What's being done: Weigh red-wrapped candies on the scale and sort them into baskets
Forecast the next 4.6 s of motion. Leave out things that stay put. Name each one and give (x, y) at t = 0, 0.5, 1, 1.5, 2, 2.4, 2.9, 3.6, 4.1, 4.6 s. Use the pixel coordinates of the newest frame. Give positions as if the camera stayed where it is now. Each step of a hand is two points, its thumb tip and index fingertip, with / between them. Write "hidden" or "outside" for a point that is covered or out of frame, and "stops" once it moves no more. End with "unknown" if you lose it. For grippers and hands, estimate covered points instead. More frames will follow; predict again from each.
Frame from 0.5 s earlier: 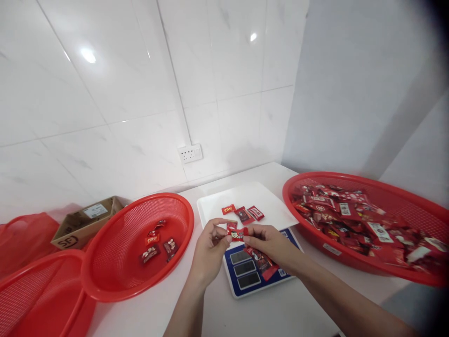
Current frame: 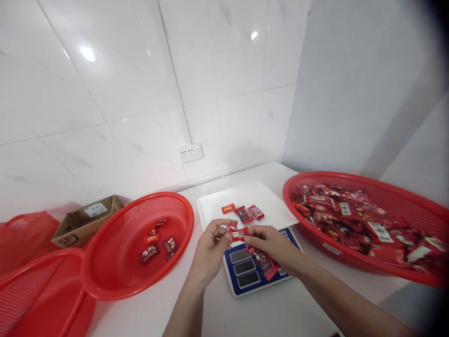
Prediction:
bunch of red-wrapped candies: (265, 264) (264, 267) (263, 265) (262, 268) (265, 258) (263, 235) (263, 227) (250, 221) (255, 220) (255, 220)
left hand: (231, 232)/(231, 225) (238, 239)/(236, 228) (238, 237)/(237, 228) (243, 240)/(234, 234) (237, 233)/(234, 229) (235, 236)/(243, 232) (234, 236)/(239, 229) (233, 235)/(235, 223) (199, 220)/(196, 207) (208, 233)/(204, 221)
right hand: (242, 236)/(246, 243) (241, 240)/(243, 244) (239, 237)/(246, 245) (241, 240)/(250, 247) (245, 230)/(243, 234) (261, 222)/(258, 217) (264, 224)/(259, 217) (258, 232)/(251, 224) (288, 281)/(287, 289) (273, 311)/(275, 320)

